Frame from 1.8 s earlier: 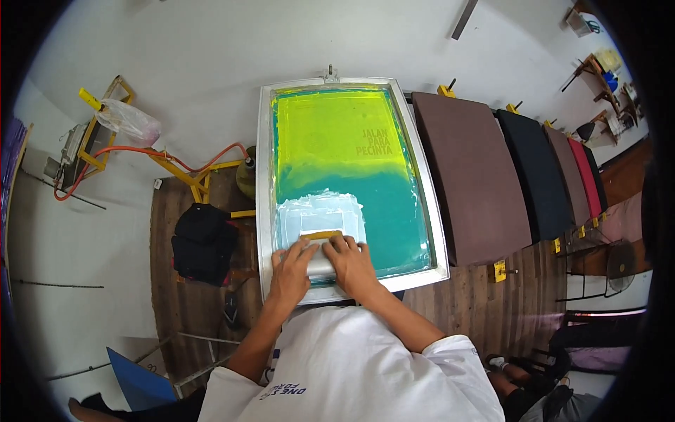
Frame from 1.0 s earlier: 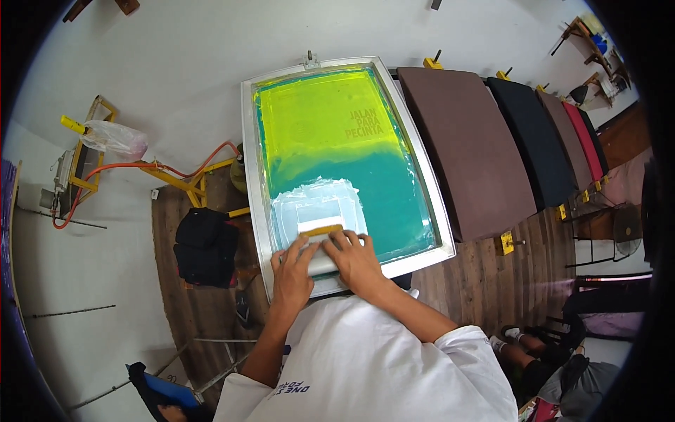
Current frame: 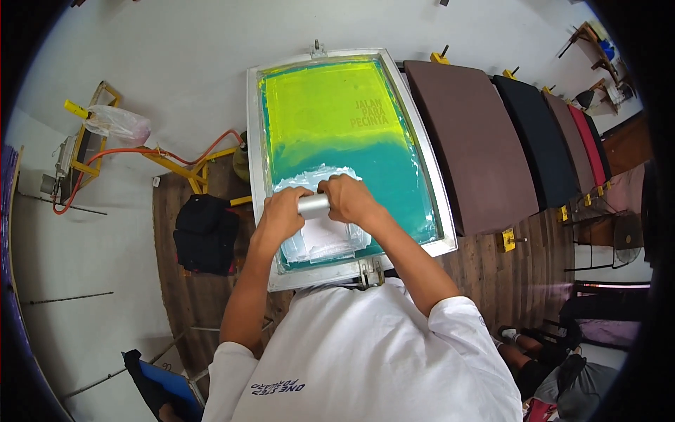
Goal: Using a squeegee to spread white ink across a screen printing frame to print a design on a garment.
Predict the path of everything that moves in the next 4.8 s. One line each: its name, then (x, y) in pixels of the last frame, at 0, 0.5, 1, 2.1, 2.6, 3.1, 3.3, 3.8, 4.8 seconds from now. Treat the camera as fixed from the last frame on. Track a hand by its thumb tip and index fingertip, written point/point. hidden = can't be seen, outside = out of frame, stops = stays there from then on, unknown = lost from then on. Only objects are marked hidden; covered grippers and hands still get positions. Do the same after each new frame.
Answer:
squeegee with aluminium handle: (314, 205) (320, 235) (327, 259) (316, 223) (315, 202) (322, 251) (327, 250) (339, 219) (334, 261)
left hand: (296, 213)/(309, 195) (299, 248)/(314, 224) (309, 276)/(321, 251) (298, 241)/(309, 217) (296, 212)/(311, 192) (304, 262)/(314, 240) (310, 262)/(322, 242) (320, 227)/(333, 212) (312, 267)/(324, 245)
right hand: (334, 209)/(323, 194) (341, 241)/(330, 225) (349, 270)/(336, 248) (337, 233)/(319, 215) (337, 208)/(318, 193) (343, 254)/(326, 240) (352, 254)/(333, 243) (359, 224)/(344, 211) (357, 264)/(334, 244)

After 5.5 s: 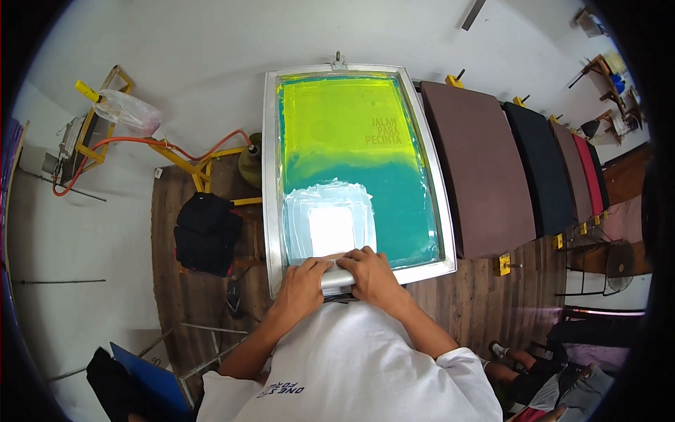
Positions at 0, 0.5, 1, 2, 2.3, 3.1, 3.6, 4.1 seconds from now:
squeegee with aluminium handle: (336, 274) (330, 239) (324, 233) (333, 260) (333, 275) (334, 260) (331, 239) (334, 259)
left hand: (315, 284)/(328, 262) (310, 252)/(325, 230) (305, 240)/(320, 222) (310, 277)/(326, 252) (311, 282)/(326, 261) (311, 275)/(327, 251) (313, 252)/(327, 233) (312, 267)/(328, 246)
right hand: (357, 282)/(341, 259) (346, 248)/(338, 234) (344, 238)/(334, 227) (348, 276)/(336, 252) (351, 281)/(337, 262) (349, 274)/(341, 253) (351, 250)/(342, 238) (354, 265)/(342, 249)

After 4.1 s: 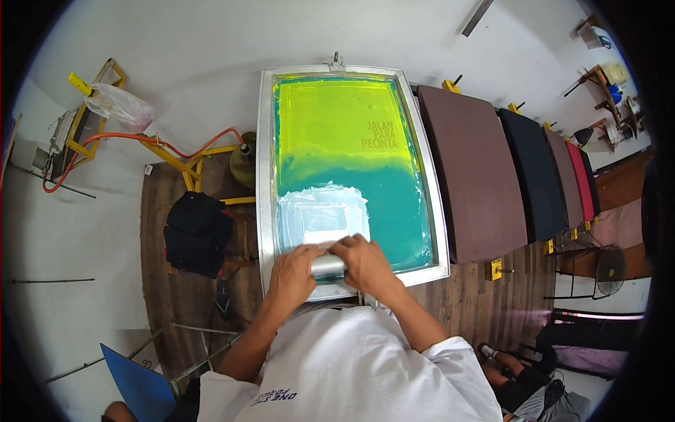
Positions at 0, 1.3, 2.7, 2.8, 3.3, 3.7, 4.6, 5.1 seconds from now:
squeegee with aluminium handle: (327, 264) (320, 230) (321, 264) (317, 233) (311, 211) (313, 224) (324, 274) (326, 273)
left hand: (305, 272)/(321, 250) (303, 240)/(316, 221) (306, 272)/(318, 254) (302, 245)/(312, 229) (294, 220)/(310, 205) (295, 236)/(312, 219) (303, 283)/(319, 262) (314, 287)/(321, 266)
right hand: (347, 270)/(336, 254) (339, 239)/(332, 223) (342, 270)/(336, 256) (341, 243)/(334, 231) (331, 218)/(326, 206) (334, 231)/(328, 218) (344, 281)/(340, 255) (362, 301)/(363, 305)

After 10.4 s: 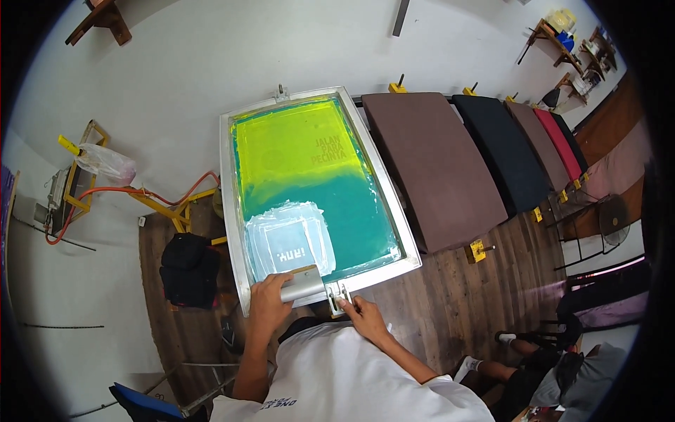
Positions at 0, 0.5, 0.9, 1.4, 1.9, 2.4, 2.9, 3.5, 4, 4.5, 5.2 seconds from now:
squeegee with aluminium handle: (298, 285) (296, 286) (291, 263) (299, 282) (287, 248) (297, 236) (309, 282) (289, 282) (291, 232) (303, 279) (299, 285)
left hand: (288, 300)/(290, 279) (282, 296)/(293, 276) (277, 276)/(286, 265) (285, 300)/(293, 275) (273, 262)/(283, 241) (281, 249)/(290, 231) (288, 286)/(300, 271) (276, 292)/(282, 272) (278, 246)/(285, 230) (287, 288)/(294, 270) (282, 295)/(291, 274)
right hand: (341, 302)/(354, 314) (315, 288)/(306, 266) (312, 266)/(302, 258) (319, 292)/(305, 273) (308, 254)/(299, 240) (315, 239)/(305, 231) (327, 284)/(316, 271) (306, 284)/(299, 271) (310, 237)/(300, 230) (321, 281)/(310, 270) (320, 287)/(304, 272)

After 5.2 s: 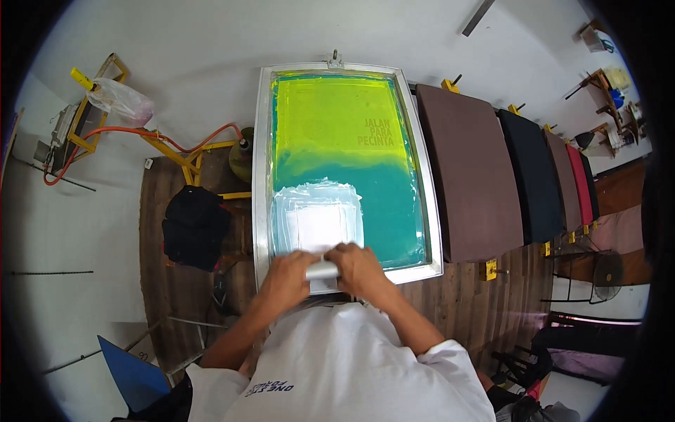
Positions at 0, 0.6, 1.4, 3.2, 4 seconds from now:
squeegee with aluminium handle: (322, 270) (324, 282) (319, 269) (315, 245) (315, 251)
left hand: (302, 277)/(316, 257) (302, 289)/(316, 266) (297, 280)/(311, 257) (296, 267)/(311, 240) (295, 275)/(311, 248)
right hand: (342, 275)/(329, 257) (343, 287)/(329, 268) (337, 275)/(329, 262) (327, 255)/(321, 240) (328, 265)/(321, 249)

